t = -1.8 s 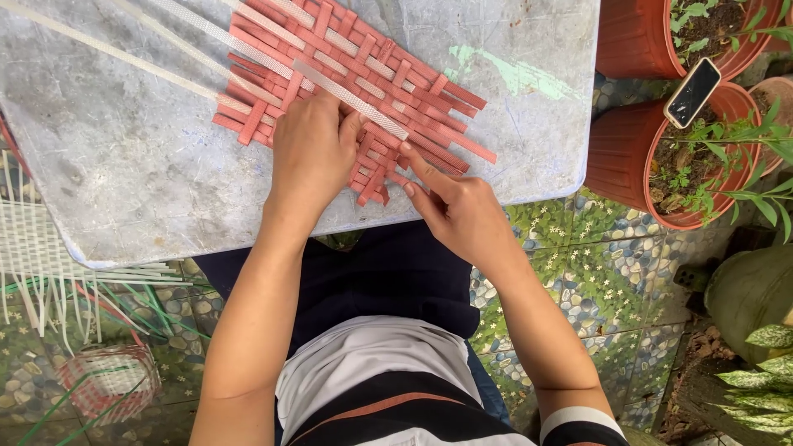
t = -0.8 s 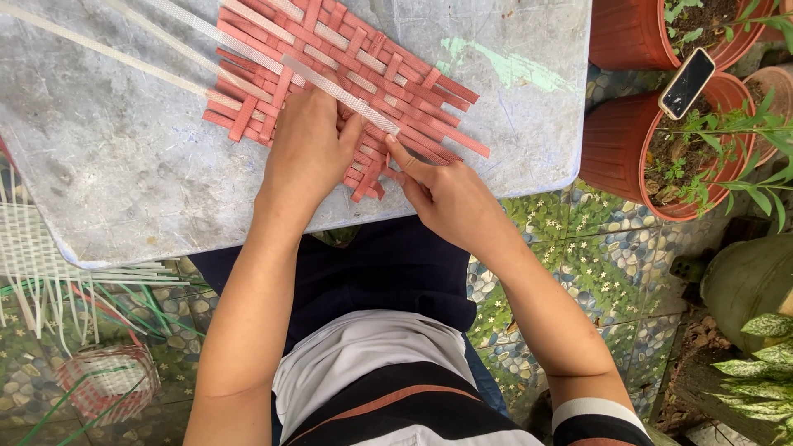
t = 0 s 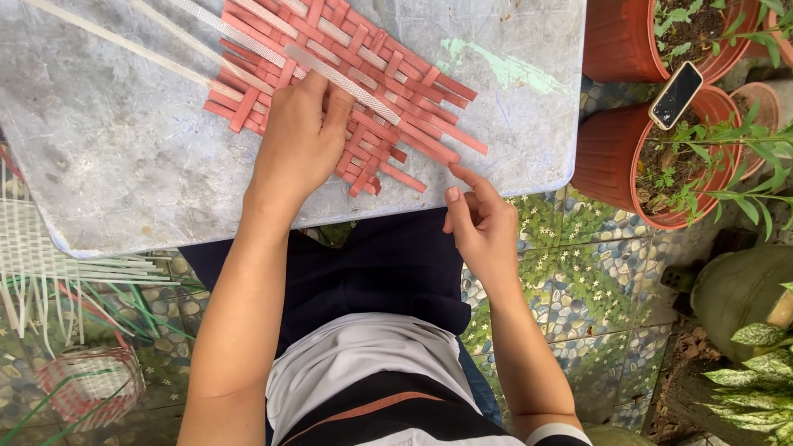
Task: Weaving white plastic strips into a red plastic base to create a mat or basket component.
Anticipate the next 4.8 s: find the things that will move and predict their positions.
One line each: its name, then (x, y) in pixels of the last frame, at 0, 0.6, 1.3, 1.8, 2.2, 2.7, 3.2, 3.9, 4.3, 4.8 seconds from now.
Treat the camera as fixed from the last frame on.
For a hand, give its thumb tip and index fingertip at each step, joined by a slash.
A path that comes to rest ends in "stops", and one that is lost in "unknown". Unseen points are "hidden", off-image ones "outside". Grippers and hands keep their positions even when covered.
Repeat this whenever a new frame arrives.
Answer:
left hand: (343, 86)/(332, 119) (387, 141)/(348, 122) (380, 134)/(350, 120) (360, 100)/(370, 119) (366, 109)/(369, 122) (359, 102)/(354, 120) (345, 94)/(339, 112) (331, 83)/(352, 114) (361, 133)/(378, 124) (360, 138)/(364, 152)
right hand: (452, 192)/(448, 171) (438, 198)/(438, 156) (382, 194)/(392, 125) (379, 190)/(393, 121) (381, 191)/(389, 123) (405, 176)/(406, 129) (391, 164)/(394, 127) (445, 188)/(450, 148) (450, 179)/(453, 161) (422, 177)/(428, 130)

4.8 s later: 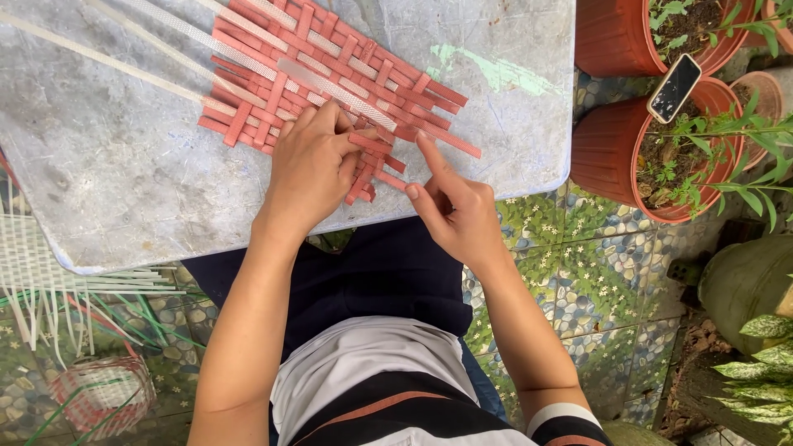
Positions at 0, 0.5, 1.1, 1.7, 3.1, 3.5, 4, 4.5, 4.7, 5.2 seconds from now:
left hand: (356, 148)/(360, 162) (357, 149)/(359, 162) (353, 149)/(355, 162) (354, 152)/(358, 163) (356, 146)/(378, 140) (356, 149)/(367, 150) (356, 150)/(366, 151) (356, 151)/(368, 151) (354, 152)/(364, 153) (353, 151)/(355, 161)
right hand: (417, 186)/(422, 139) (425, 165)/(408, 129) (418, 142)/(409, 145) (410, 126)/(409, 130) (398, 90)/(395, 87) (409, 103)/(406, 111) (407, 112)/(413, 129) (397, 116)/(402, 123) (400, 112)/(416, 124) (397, 108)/(409, 116)

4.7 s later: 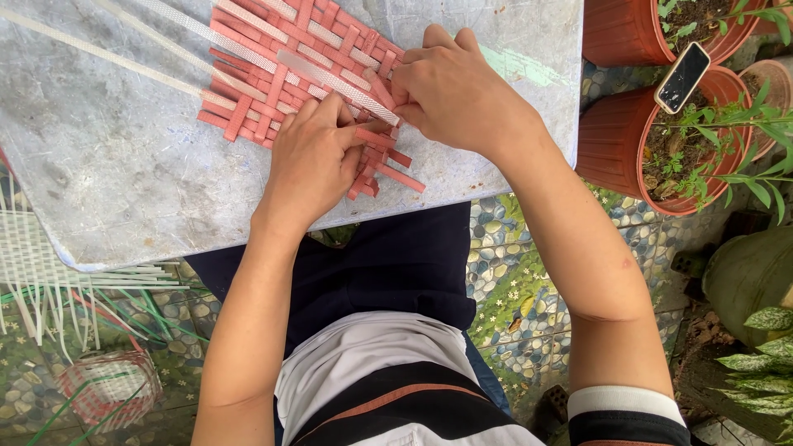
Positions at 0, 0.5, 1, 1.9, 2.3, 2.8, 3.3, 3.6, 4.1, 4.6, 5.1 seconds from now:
left hand: (357, 144)/(368, 145) (357, 143)/(359, 154) (359, 144)/(369, 151) (352, 148)/(350, 165) (360, 153)/(362, 163) (352, 151)/(356, 161) (353, 149)/(374, 144) (352, 155)/(356, 164) (353, 152)/(361, 161) stops
right hand: (404, 103)/(421, 115) (401, 99)/(413, 107) (390, 96)/(403, 103) (395, 104)/(416, 84) (395, 105)/(410, 85) (405, 112)/(400, 96) (433, 142)/(436, 151) (491, 113)/(496, 117) (434, 182)/(444, 140) (444, 171)/(441, 135) (427, 175)/(436, 135)

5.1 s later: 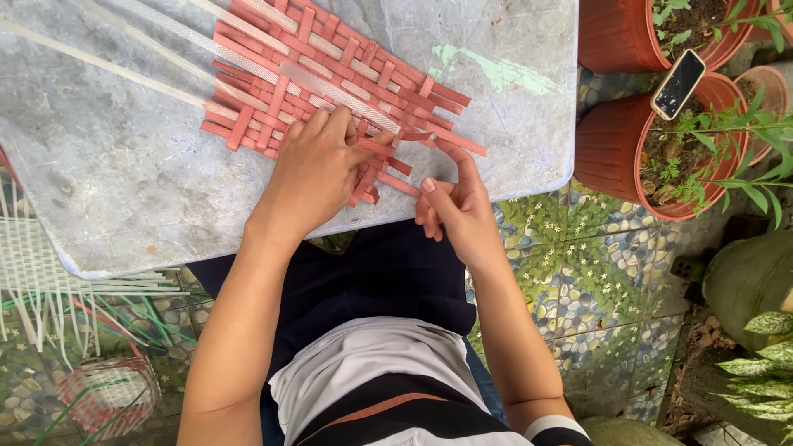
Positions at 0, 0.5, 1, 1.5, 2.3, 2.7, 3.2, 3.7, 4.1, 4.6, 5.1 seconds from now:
left hand: (358, 160)/(368, 170) (356, 160)/(360, 171) (356, 160)/(358, 172) (356, 160)/(359, 172) (356, 157)/(369, 166) (356, 157)/(358, 171) (355, 157)/(357, 170) (354, 158)/(361, 170) (369, 165)/(363, 167) (367, 205)/(359, 170) (362, 207)/(349, 173)
right hand: (428, 182)/(437, 143) (431, 174)/(425, 142) (417, 175)/(414, 130) (413, 167)/(398, 124) (419, 120)/(429, 132) (402, 115)/(415, 109) (394, 97)/(410, 93) (407, 112)/(418, 108) (438, 83)/(424, 67) (424, 82)/(421, 77) (418, 81)/(416, 72)

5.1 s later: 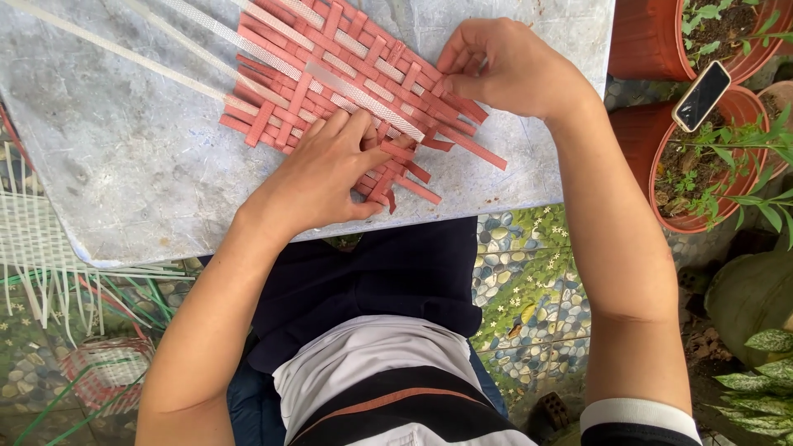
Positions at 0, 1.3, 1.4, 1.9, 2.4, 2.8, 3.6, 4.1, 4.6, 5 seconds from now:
left hand: (378, 210)/(367, 176) (375, 218)/(397, 151) (375, 215)/(401, 141) (382, 221)/(403, 138) (382, 218)/(398, 146) (376, 217)/(410, 138) (371, 222)/(421, 116) (371, 220)/(421, 112) (370, 219)/(421, 115) (373, 221)/(418, 136)
right hand: (445, 86)/(443, 76) (493, 133)/(514, 121) (484, 160)/(500, 139) (454, 117)/(440, 106) (398, 64)/(412, 76) (394, 72)/(397, 87) (382, 75)/(388, 79) (384, 72)/(386, 76) (376, 75)/(382, 75) (384, 94)/(387, 96)

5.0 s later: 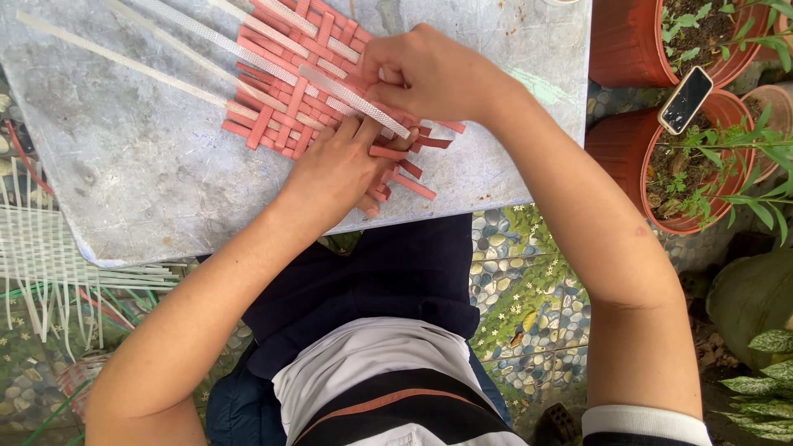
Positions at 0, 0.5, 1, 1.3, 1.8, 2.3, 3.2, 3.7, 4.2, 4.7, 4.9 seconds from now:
left hand: (369, 218)/(410, 133) (371, 225)/(384, 163) (372, 224)/(384, 160) (367, 216)/(394, 144) (364, 218)/(388, 150) (369, 214)/(374, 163) (373, 205)/(383, 153) (371, 209)/(375, 165) (370, 208)/(412, 109) (370, 204)/(389, 146) (370, 212)/(375, 172)
right hand: (376, 91)/(379, 92) (492, 132)/(472, 140) (466, 138)/(458, 137) (457, 132)/(445, 124) (443, 119)/(431, 124) (425, 100)/(422, 104) (386, 73)/(382, 80) (405, 97)/(390, 35) (406, 101)/(416, 36) (436, 108)/(426, 100) (444, 100)/(435, 103)

